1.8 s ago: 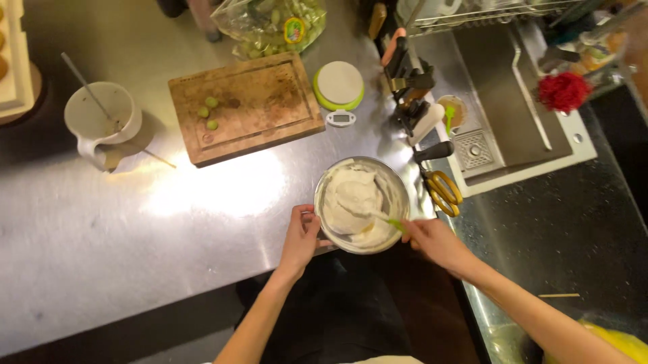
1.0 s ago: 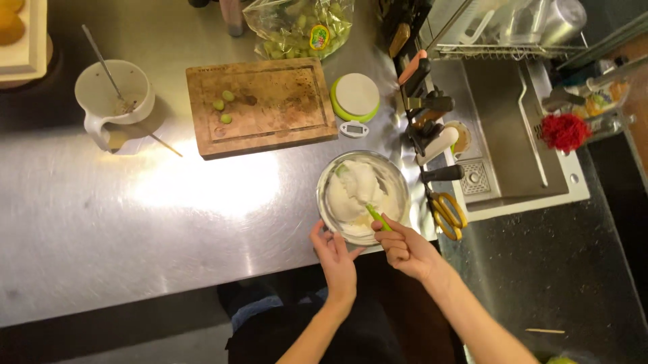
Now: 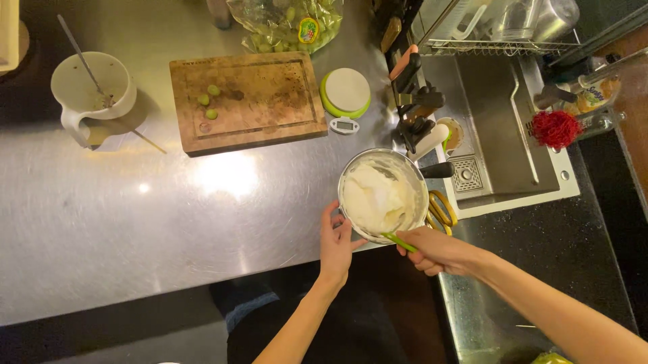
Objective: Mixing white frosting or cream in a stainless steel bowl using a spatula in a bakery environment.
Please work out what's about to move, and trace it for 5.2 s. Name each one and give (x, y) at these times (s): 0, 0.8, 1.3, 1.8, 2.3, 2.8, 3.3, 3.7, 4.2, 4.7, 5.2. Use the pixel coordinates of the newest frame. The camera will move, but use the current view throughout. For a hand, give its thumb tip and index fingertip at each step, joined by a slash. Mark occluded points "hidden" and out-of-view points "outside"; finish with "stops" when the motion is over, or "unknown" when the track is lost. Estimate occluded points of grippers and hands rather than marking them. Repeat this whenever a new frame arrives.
stainless steel bowl of white cream: (383, 196) (368, 192) (362, 200) (358, 194) (348, 186) (349, 184) (354, 188) (362, 202) (378, 205) (350, 208) (230, 189)
white spatula with green handle: (387, 235) (404, 211) (426, 187) (359, 152) (370, 147) (360, 219) (375, 206) (359, 221) (405, 199) (375, 182) (279, 208)
left hand: (349, 221)/(340, 202) (325, 207)/(315, 193) (313, 209)/(307, 195) (272, 179)/(302, 179) (298, 182)/(303, 172) (314, 200)/(312, 187) (314, 210)/(314, 203) (326, 224)/(318, 209) (326, 221)/(320, 210) (315, 220)/(307, 197) (227, 207)/(219, 183)
right hand: (399, 232)/(406, 252) (435, 235)/(425, 215) (458, 205)/(458, 195) (377, 149)/(375, 141) (391, 155)/(389, 145) (372, 213)/(374, 233) (390, 208)/(401, 217) (368, 216)/(366, 230) (417, 213)/(420, 209) (389, 194)/(388, 191) (303, 215)/(300, 207)

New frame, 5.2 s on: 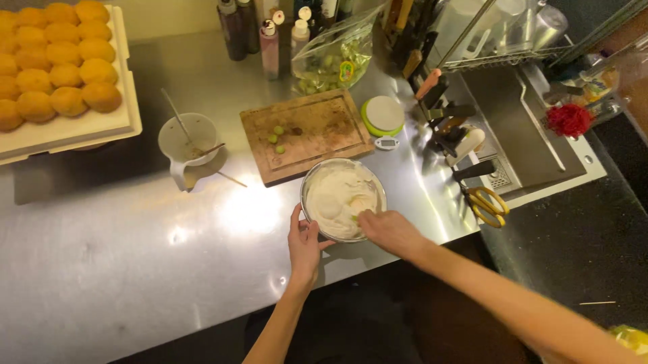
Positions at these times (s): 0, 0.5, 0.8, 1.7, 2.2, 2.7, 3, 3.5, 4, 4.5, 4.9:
stainless steel bowl of white cream: (343, 200) (301, 224) (294, 226) (294, 228) (292, 226) (305, 233) (304, 226) (299, 237) (273, 258) hidden hidden
white spatula with green handle: (356, 217) (349, 202) (344, 217) (357, 235) (353, 223) (348, 266) (348, 233) (357, 247) hidden hidden hidden
left hand: (315, 224)/(301, 205) (282, 236)/(278, 214) (279, 241)/(276, 218) (285, 245)/(280, 232) (299, 260)/(294, 252) (301, 255)/(294, 236) (308, 257)/(299, 241) (304, 262)/(294, 247) unknown
right hand: (378, 220)/(374, 214) (358, 209)/(360, 204) (363, 223)/(361, 217) (365, 241)/(375, 245) (362, 225)/(360, 242) (351, 261)/(357, 277) (357, 248)/(352, 262) (371, 240)/(377, 238) (179, 299)/(186, 295) outside outside

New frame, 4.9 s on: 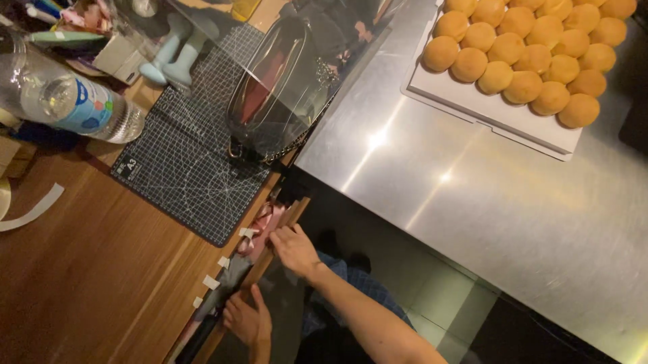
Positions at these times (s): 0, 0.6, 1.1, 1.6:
wooden desk drawer: (241, 283) (253, 301) (251, 295) (238, 297)
bunch of pink satin ribbon: (263, 224) (283, 242) (293, 240) (287, 231)
left hand: (254, 286)/(240, 296) (295, 243)/(293, 234) (280, 233)/(272, 228) (273, 235)/(265, 226)
right hand: (273, 249)/(274, 240) (314, 274)/(313, 264) (310, 263)/(310, 254) (302, 262)/(302, 252)

